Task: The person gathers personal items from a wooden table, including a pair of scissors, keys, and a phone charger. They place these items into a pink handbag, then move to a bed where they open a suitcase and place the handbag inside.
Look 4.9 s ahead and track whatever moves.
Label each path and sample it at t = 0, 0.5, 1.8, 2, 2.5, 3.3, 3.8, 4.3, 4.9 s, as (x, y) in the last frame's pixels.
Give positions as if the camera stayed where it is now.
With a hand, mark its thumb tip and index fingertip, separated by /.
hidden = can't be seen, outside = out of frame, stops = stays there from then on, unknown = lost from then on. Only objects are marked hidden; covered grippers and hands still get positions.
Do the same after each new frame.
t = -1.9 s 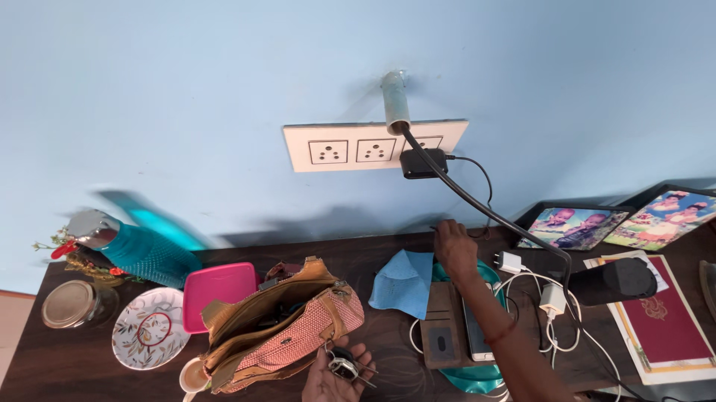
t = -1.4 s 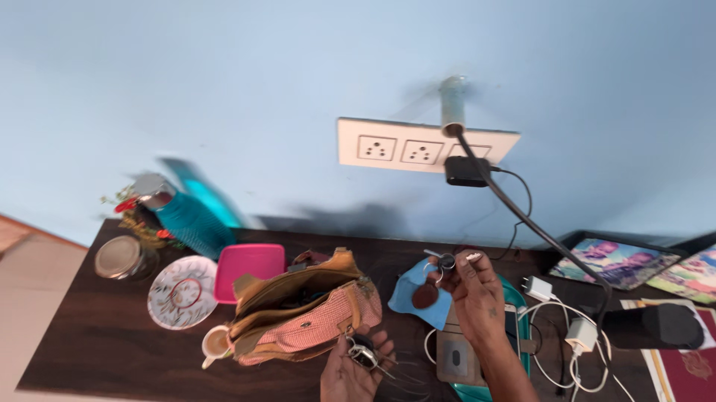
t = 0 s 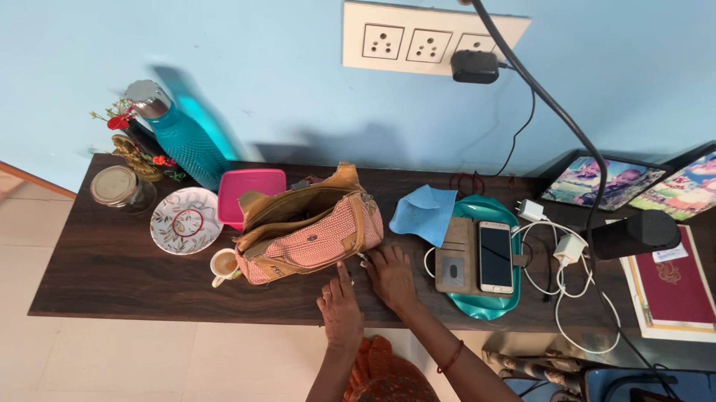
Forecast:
key with brown leather fob: (365, 262) (391, 273) stops
white charger with cable: (569, 248) (569, 248) (570, 245) (572, 244) (496, 282) (420, 271) (364, 267) hidden hidden
left hand: (352, 301)/(336, 266) (348, 302)/(345, 267) (388, 297)/(395, 271) (411, 302)/(421, 274) (513, 282)/(494, 253) (401, 263)/(418, 248) (335, 276)/(363, 221) (232, 305)/(259, 242) (286, 321)/(311, 263)
right hand: (365, 264)/(369, 253) (403, 270)/(407, 244) (550, 247)/(577, 250) (557, 249)/(581, 249) (504, 301)/(511, 292) (492, 263)/(521, 248) (489, 269)/(516, 254) (483, 266)/(510, 252) (487, 265)/(511, 249)

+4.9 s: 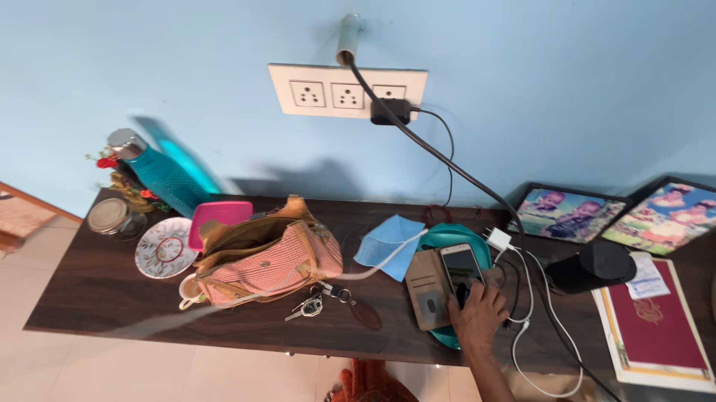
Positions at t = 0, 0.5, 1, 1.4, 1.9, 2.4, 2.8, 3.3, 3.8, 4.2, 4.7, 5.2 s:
white charger with cable: hidden outside outside outside outside outside outside outside outside outside outside (204, 372)
smartphone in brown flip case: (446, 284) (430, 279) stops
left hand: (180, 332)/(217, 282) (201, 400)/(239, 336) outside outside outside outside outside/(140, 370) outside outside outside outside (175, 339)/(225, 346)
right hand: (450, 296)/(472, 280) (298, 390)/(315, 282) outside/(182, 374) outside/(185, 396) outside/(148, 401) outside/(196, 396) (166, 390)/(107, 393) outside outside outside outside outside/(177, 352)

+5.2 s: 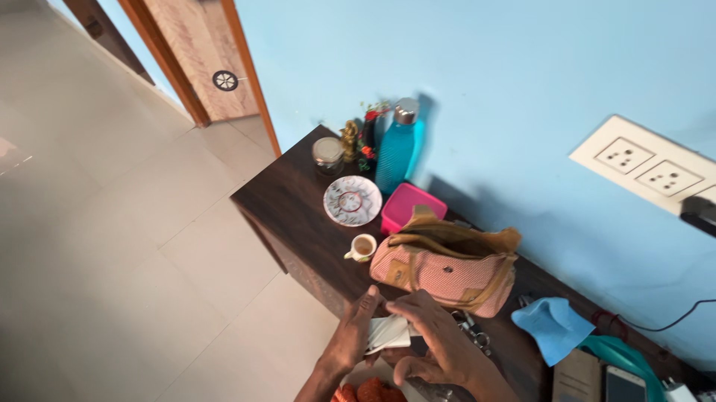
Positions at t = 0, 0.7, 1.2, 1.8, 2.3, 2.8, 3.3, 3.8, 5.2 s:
pink handbag with tan trim: (447, 264) (459, 262) (453, 268) (412, 297) outside outside outside outside outside
white charger with cable: (388, 333) (507, 273) (490, 270) (491, 251) (297, 303) (192, 339) outside outside outside
left hand: (370, 288)/(391, 318) (437, 242)/(422, 233) (424, 253)/(423, 237) (346, 291)/(347, 276) outside outside outside outside outside
right hand: (396, 379)/(392, 305) (525, 258)/(527, 242) (504, 249)/(500, 248) (489, 257)/(485, 238) (206, 396)/(204, 360) outside outside outside outside

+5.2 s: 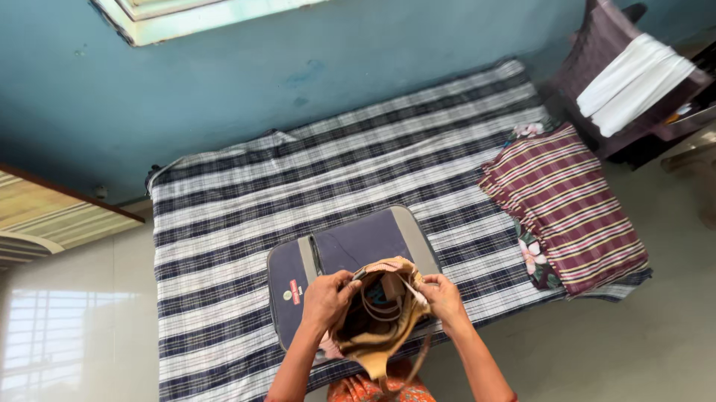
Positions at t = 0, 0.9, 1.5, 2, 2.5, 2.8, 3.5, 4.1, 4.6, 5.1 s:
pink handbag with tan trim: (378, 313) (358, 273) (358, 279) (362, 282) (355, 274) (357, 276) (361, 289) (360, 283) (359, 278) (364, 291)
left hand: (360, 282)/(354, 277) (355, 288)/(352, 287) (355, 310)/(358, 295) (341, 294)/(344, 288) (341, 277)/(335, 274) (348, 292)/(343, 290) (348, 298)/(350, 302) (347, 293)/(348, 294) (351, 282)/(351, 279) (363, 293)/(365, 294)
right hand: (418, 283)/(420, 281) (390, 272)/(397, 262) (365, 286)/(362, 283) (380, 292)/(372, 289) (370, 287)/(370, 283) (371, 292)/(372, 288) (378, 293)/(372, 287) (385, 274)/(387, 271) (367, 280)/(367, 281) (372, 289)/(373, 285)

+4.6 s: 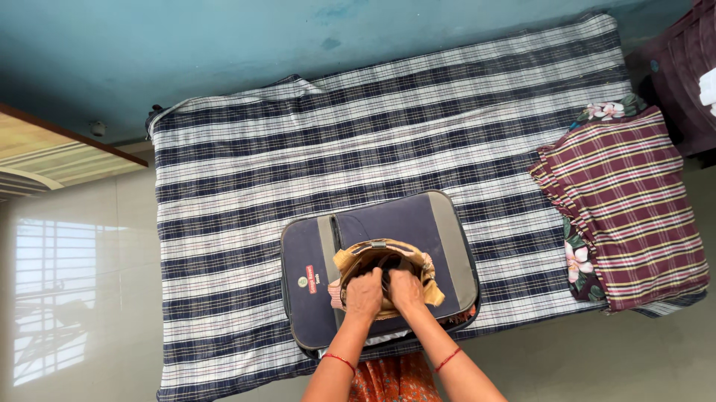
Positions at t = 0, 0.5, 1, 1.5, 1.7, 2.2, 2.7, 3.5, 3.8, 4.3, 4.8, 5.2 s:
left hand: (375, 281)/(375, 277) (385, 290)/(387, 290) (381, 307)/(374, 303) (412, 305)/(412, 292) (431, 301)/(426, 278) (397, 286)/(399, 280) (430, 287)/(428, 274) (428, 273)/(419, 274) (423, 273)/(414, 276) (429, 275)/(421, 278) (407, 273)/(400, 279) (385, 274)/(376, 279)
right hand: (391, 277)/(392, 278) (395, 287)/(396, 281) (386, 290)/(387, 288) (428, 283)/(436, 268) (428, 279)/(431, 266) (428, 277)/(432, 275) (432, 278)/(434, 277) (428, 272)/(428, 264) (431, 272)/(433, 271) (433, 272)/(434, 270) (442, 273)/(440, 271) (444, 271)/(443, 269)

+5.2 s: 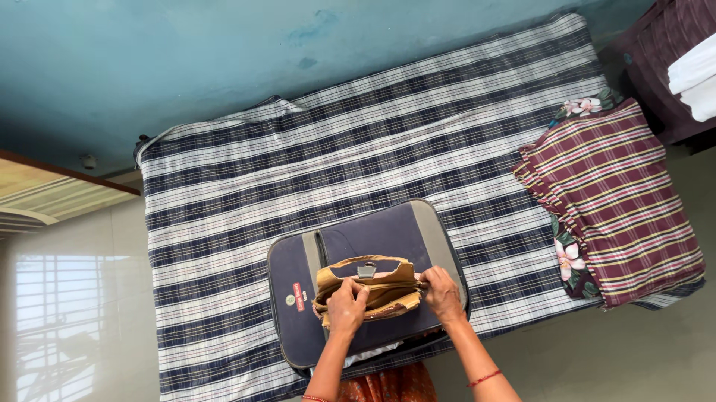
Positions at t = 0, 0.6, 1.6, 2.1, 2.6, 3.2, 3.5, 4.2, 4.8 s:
pink handbag with tan trim: (368, 289) (368, 292) (366, 297) (368, 296) (375, 302) (373, 300) stops
left hand: (367, 287)/(358, 292) (371, 288)/(364, 292) (341, 300)/(333, 300) (321, 296)/(314, 298) (360, 326)/(363, 307) (422, 311)/(423, 303) (425, 311)/(424, 301) (430, 306)/(425, 306) (427, 302)/(420, 300)
right hand: (426, 279)/(424, 278) (384, 288)/(381, 280) (395, 291)/(392, 290) (396, 295)/(392, 293) (424, 311)/(441, 292) (432, 307)/(434, 296) (430, 303)/(429, 298) (440, 305)/(436, 296) (424, 304)/(425, 296)

